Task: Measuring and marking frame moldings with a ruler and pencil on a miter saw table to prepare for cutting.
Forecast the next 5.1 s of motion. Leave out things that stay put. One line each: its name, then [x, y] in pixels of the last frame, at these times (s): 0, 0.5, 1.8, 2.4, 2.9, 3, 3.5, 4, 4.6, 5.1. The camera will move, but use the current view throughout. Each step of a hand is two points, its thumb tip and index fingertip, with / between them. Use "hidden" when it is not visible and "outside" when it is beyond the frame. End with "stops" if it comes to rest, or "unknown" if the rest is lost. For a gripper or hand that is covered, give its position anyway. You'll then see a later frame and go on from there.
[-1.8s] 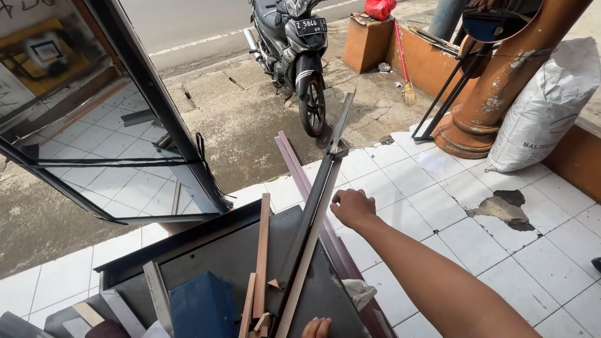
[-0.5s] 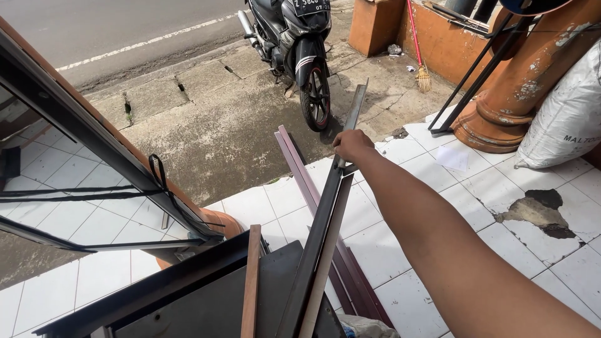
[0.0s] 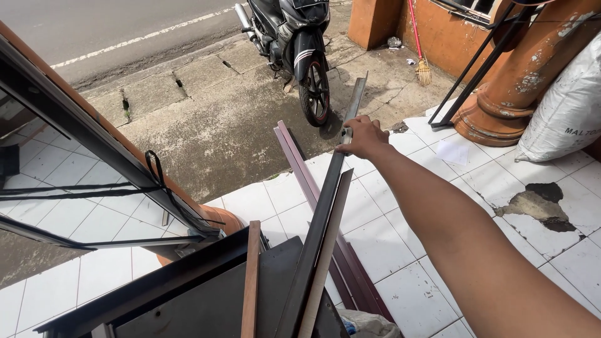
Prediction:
cream frame molding with gold trim: [324, 261] [324, 261] [319, 297] [316, 278] [310, 285] [308, 284] [308, 289] [308, 288] [308, 275] [312, 274]
right hand: [338, 148]/[345, 127] [294, 228]/[297, 217] outside outside outside outside outside outside outside outside

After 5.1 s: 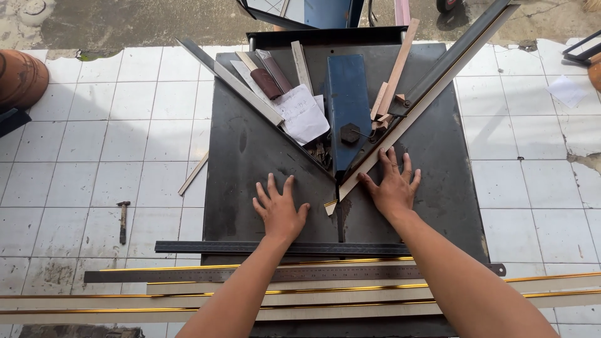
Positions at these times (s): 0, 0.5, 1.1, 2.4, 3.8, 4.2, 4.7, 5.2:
cream frame molding with gold trim: [429, 97] [428, 106] [434, 113] [425, 105] [429, 102] [430, 103] [430, 116] [429, 106]
triangular cream molding offcut: [330, 207] [252, 170] [236, 161] stops
small dark molding sliver: hidden hidden hidden hidden [334, 223] [334, 225] [311, 208] [270, 176]
left hand: [306, 207]/[290, 178] [282, 196]/[252, 170] [292, 202]/[258, 174] unknown
right hand: [362, 174]/[382, 151] [361, 186]/[379, 161] [369, 189]/[365, 184] [365, 168]/[383, 147] [363, 167]/[382, 146] [362, 176]/[366, 162] [365, 190]/[362, 186] [362, 178]/[361, 170]

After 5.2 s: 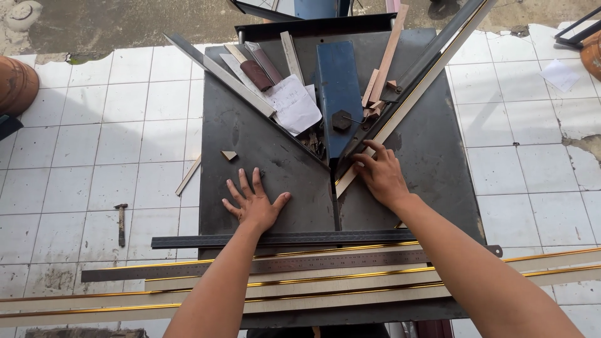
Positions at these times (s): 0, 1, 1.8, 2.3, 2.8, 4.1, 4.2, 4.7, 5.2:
cream frame molding with gold trim: [421, 90] [417, 89] [418, 79] [415, 63] [418, 83] stops
left hand: [288, 194]/[256, 170] [288, 194]/[256, 169] [288, 186]/[256, 162] [287, 172]/[255, 149] [287, 189]/[255, 166] stops
right hand: [357, 166]/[356, 158] [359, 155]/[375, 135] [357, 148]/[375, 128] [354, 135]/[371, 116] [357, 158]/[366, 137] [358, 153]/[376, 129] [357, 152]/[376, 129] [356, 155]/[375, 130] [355, 158]/[374, 131]

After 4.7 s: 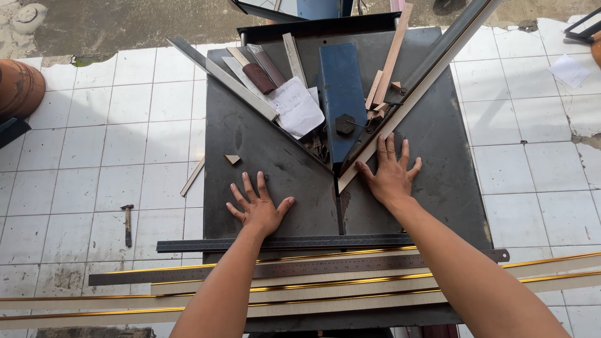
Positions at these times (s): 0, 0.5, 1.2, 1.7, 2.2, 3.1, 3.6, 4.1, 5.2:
cream frame molding with gold trim: [424, 89] [422, 89] [421, 90] [422, 83] [419, 64] [420, 95] [422, 91] [423, 86] [424, 85]
left hand: [291, 197]/[260, 173] [292, 197]/[259, 172] [291, 197]/[259, 173] [291, 189]/[259, 166] [291, 173]/[259, 152] [290, 193]/[259, 169] stops
right hand: [360, 163]/[380, 137] [359, 165]/[378, 138] [359, 161]/[379, 138] [359, 154]/[378, 132] [355, 139]/[375, 116] [357, 174]/[355, 168] [359, 169]/[357, 160] [365, 153]/[381, 131] [364, 151]/[382, 130]

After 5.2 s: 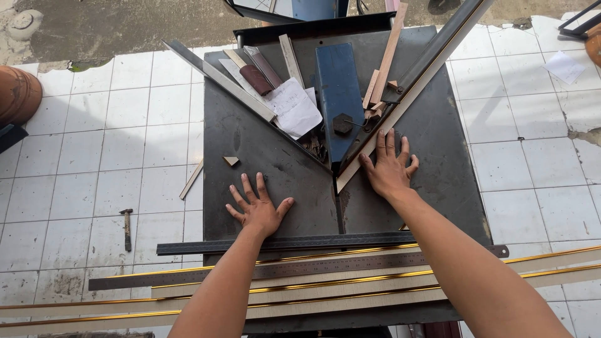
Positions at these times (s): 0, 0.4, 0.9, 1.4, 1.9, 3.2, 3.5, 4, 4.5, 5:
cream frame molding with gold trim: [421, 87] [420, 86] [416, 64] [420, 77] [421, 79] [423, 71] [422, 71] [422, 70] [414, 44] [425, 73]
left hand: [291, 197]/[259, 175] [291, 197]/[259, 174] [290, 173]/[257, 152] [292, 188]/[260, 166] [291, 191]/[259, 169] [291, 186]/[259, 163] [291, 187]/[258, 164] [292, 186]/[258, 164] [288, 155]/[256, 136] [293, 187]/[258, 164]
right hand: [362, 154]/[380, 132] [363, 153]/[379, 132] [360, 131]/[376, 111] [363, 146]/[380, 124] [363, 148]/[380, 128] [363, 143]/[380, 122] [363, 143]/[380, 123] [363, 143]/[380, 122] [357, 115]/[375, 94] [364, 147]/[381, 126]

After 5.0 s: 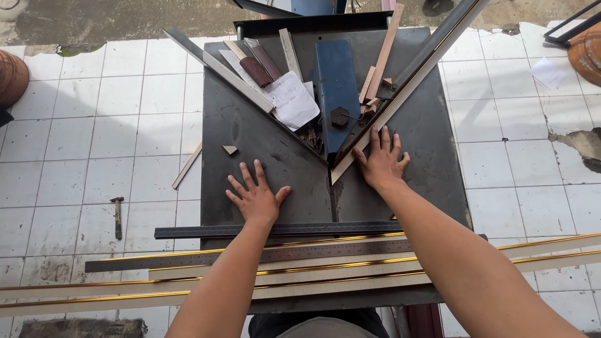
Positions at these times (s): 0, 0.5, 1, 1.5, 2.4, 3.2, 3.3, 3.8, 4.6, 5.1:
cream frame molding with gold trim: [416, 82] [415, 123] [453, 133] [481, 129] [409, 100] [413, 77] [411, 76] [408, 80] [409, 83] [409, 89]
left hand: [289, 185]/[256, 163] [312, 241]/[294, 219] [285, 232]/[287, 215] [295, 227]/[303, 213] [314, 205]/[320, 209] [296, 172]/[288, 152] stops
right hand: [357, 150]/[374, 130] [343, 202]/[344, 194] [316, 210]/[303, 210] [331, 210]/[323, 212] [354, 180]/[345, 181] [366, 131]/[382, 115] [363, 138]/[380, 119] [355, 153]/[365, 133] [353, 155]/[364, 134] [352, 158]/[363, 137]

